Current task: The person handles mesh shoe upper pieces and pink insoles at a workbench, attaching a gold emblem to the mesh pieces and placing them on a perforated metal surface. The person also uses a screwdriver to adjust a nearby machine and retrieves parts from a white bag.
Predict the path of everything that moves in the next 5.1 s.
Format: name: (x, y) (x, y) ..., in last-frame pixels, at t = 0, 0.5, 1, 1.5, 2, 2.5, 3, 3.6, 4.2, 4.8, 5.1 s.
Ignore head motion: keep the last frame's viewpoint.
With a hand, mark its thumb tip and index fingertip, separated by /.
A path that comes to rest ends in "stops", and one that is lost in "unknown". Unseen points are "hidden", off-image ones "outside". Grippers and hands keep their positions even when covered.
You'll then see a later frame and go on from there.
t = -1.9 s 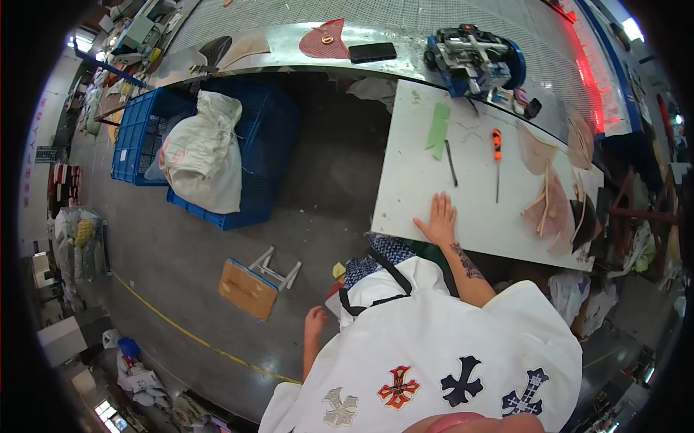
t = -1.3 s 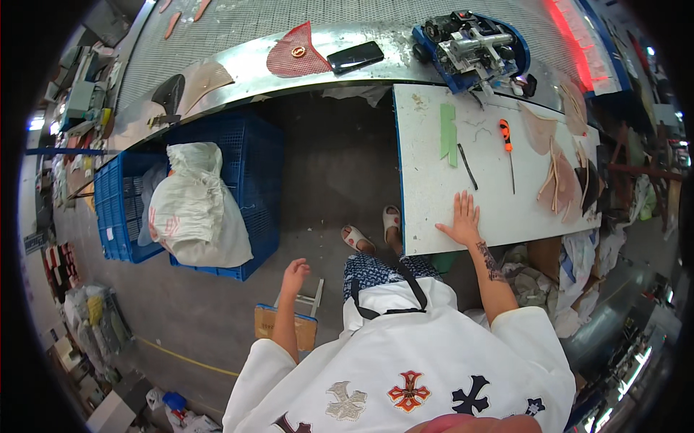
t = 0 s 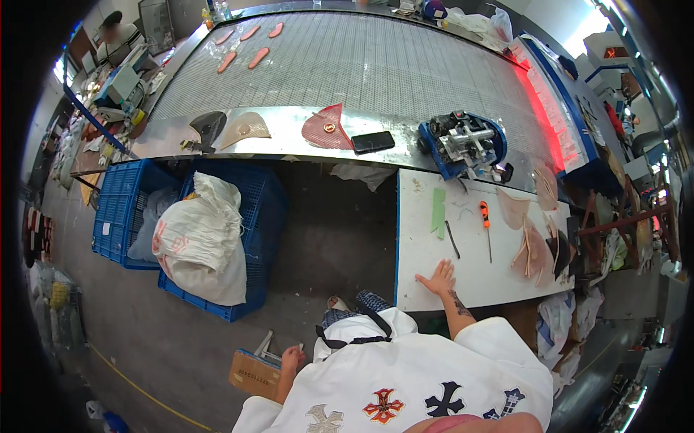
left hand: (297, 348)/(299, 346) (279, 304)/(281, 305) (274, 259)/(273, 257) (279, 215)/(281, 215) (261, 167)/(266, 178) (255, 174)/(260, 181) (253, 173)/(259, 179) (260, 171)/(259, 185) (335, 129)/(322, 138) (351, 153)/(344, 161) (353, 169)/(347, 175)
right hand: (415, 279)/(445, 261) (421, 275)/(450, 267) (429, 255)/(454, 257) (378, 220)/(385, 220) (367, 179)/(372, 180) (375, 182)/(382, 187) (364, 182)/(370, 184) (360, 198)/(366, 201) (426, 242)/(431, 244) (514, 260)/(528, 261) (527, 262)/(532, 262)

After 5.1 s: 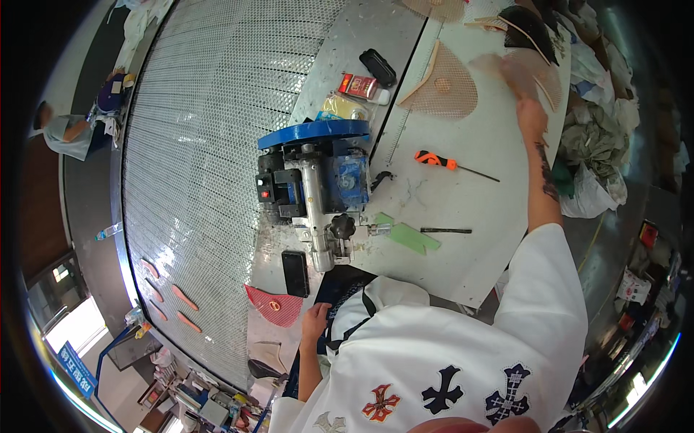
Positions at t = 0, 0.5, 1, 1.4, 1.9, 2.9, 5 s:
stack of tan mesh shoe uppers: (518, 74) (598, 162) (497, 326) (396, 381) (481, 262) (488, 132) (463, 89)
left hand: (324, 305)/(329, 306) (318, 289)/(322, 288) (310, 292)/(314, 289) (312, 303)/(318, 299) (319, 292)/(325, 285) (344, 317)/(342, 311) (268, 306)/(285, 310)
right hand: (520, 102)/(524, 92) (601, 198)/(603, 180) (514, 322)/(536, 276) (445, 377)/(453, 332) (521, 260)/(510, 219) (499, 117)/(491, 114) (340, 276)/(339, 266)

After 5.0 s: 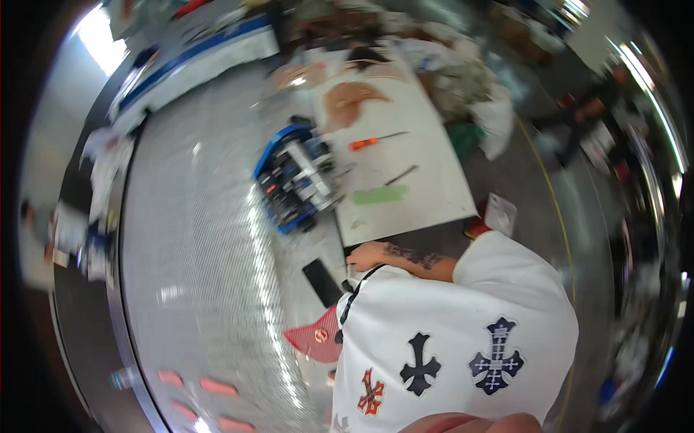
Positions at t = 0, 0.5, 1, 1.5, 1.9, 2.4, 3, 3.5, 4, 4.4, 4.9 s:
left hand: (319, 367)/(339, 362) (335, 365)/(357, 358) (333, 366)/(356, 360) (334, 367)/(357, 361) (332, 369)/(355, 363) (331, 374)/(355, 368) (331, 371)/(356, 365) (330, 372)/(354, 367) (343, 361)/(348, 354) (367, 364)/(368, 357) (356, 390)/(349, 397)
right hand: (359, 268)/(354, 265) (348, 277)/(338, 275) (336, 282)/(325, 280) (337, 285)/(328, 283) (342, 285)/(334, 283) (345, 282)/(339, 281) (346, 276)/(340, 275) (363, 267)/(355, 265) (395, 239)/(389, 240) (373, 214)/(366, 214) (412, 212)/(405, 211)

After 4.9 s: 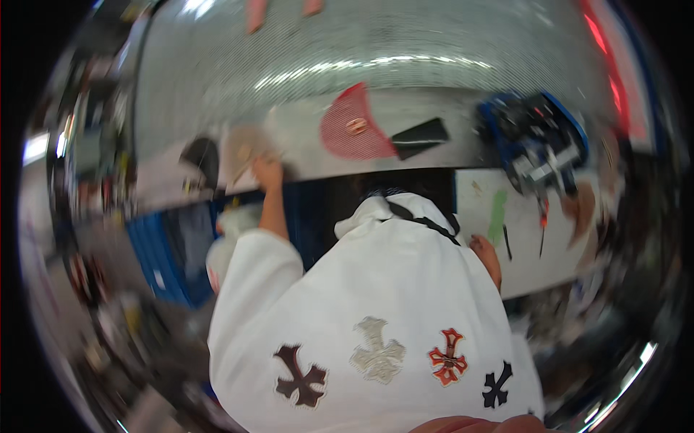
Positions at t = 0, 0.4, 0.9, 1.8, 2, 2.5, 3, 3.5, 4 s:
tan mesh shoe upper with gold emblem: hidden hidden (575, 210) (553, 168) (492, 163) (491, 185) (503, 208) (488, 197) (505, 209)
left hand: (274, 161)/(264, 153) (263, 158)/(245, 160) (310, 221)/(297, 200) (511, 234)/(519, 179) (481, 187)/(491, 167) (472, 201)/(494, 174) (479, 233)/(497, 202) (465, 208)/(485, 188) (488, 231)/(505, 205)
right hand: (471, 245)/(473, 236) (516, 238)/(522, 231) (565, 222)/(576, 223) (551, 212)/(559, 207) (492, 225)/(500, 219) (549, 246)/(555, 235) (558, 237)/(580, 236) (618, 270)/(622, 265) (581, 268)/(597, 271)

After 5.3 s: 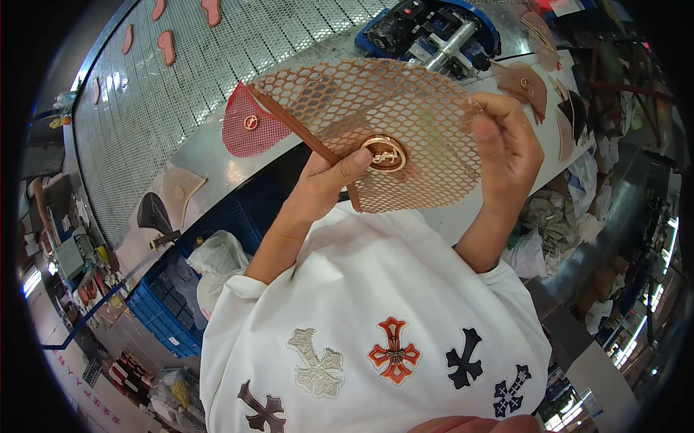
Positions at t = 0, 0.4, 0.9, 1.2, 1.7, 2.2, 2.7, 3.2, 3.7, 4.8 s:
tan mesh shoe upper with gold emblem: (377, 132) (379, 135) (406, 125) (405, 109) (617, 167) hidden hidden hidden hidden hidden
white woven sack with blue and red print: hidden hidden hidden hidden outside outside outside outside (98, 124) (594, 299)
left hand: (366, 153)/(381, 127) (363, 155)/(377, 127) (344, 118)/(336, 93) (347, 117)/(337, 93) (232, 145)/(229, 134) (250, 87)/(250, 79) (228, 80)/(225, 78) (219, 77)/(224, 75) (197, 186)/(232, 141) (472, 121)/(484, 115)
right hand: (471, 112)/(473, 106) (474, 117)/(464, 119) (480, 112)/(460, 114) (474, 109)/(460, 114) (611, 196)/(607, 190) (478, 27)/(467, 21) outside unknown

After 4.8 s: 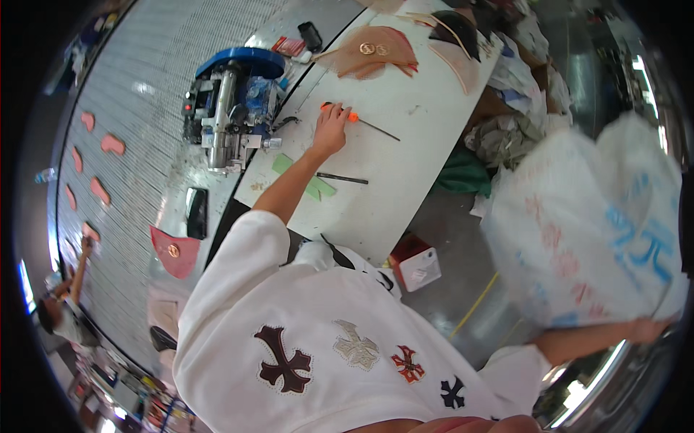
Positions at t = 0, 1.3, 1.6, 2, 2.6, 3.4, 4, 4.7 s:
white woven sack with blue and red print: (586, 227) (393, 118) (396, 137) (378, 152) (378, 152) (378, 152) (378, 152) (370, 118)
orange-handled screwdriver: (342, 114) (169, 290) (174, 279) (175, 290) stops
left hand: (340, 127)/(348, 111) (180, 287)/(174, 285) (184, 277)/(177, 277) (230, 274)/(209, 281) (308, 203)/(283, 202) unknown
right hand: (635, 263)/(632, 261) (446, 191)/(449, 183) (429, 215)/(431, 209) (459, 226)/(454, 225) (282, 110)/(273, 93) (251, 109)/(252, 94) (450, 6)/(443, 4) (429, 60)/(422, 67)

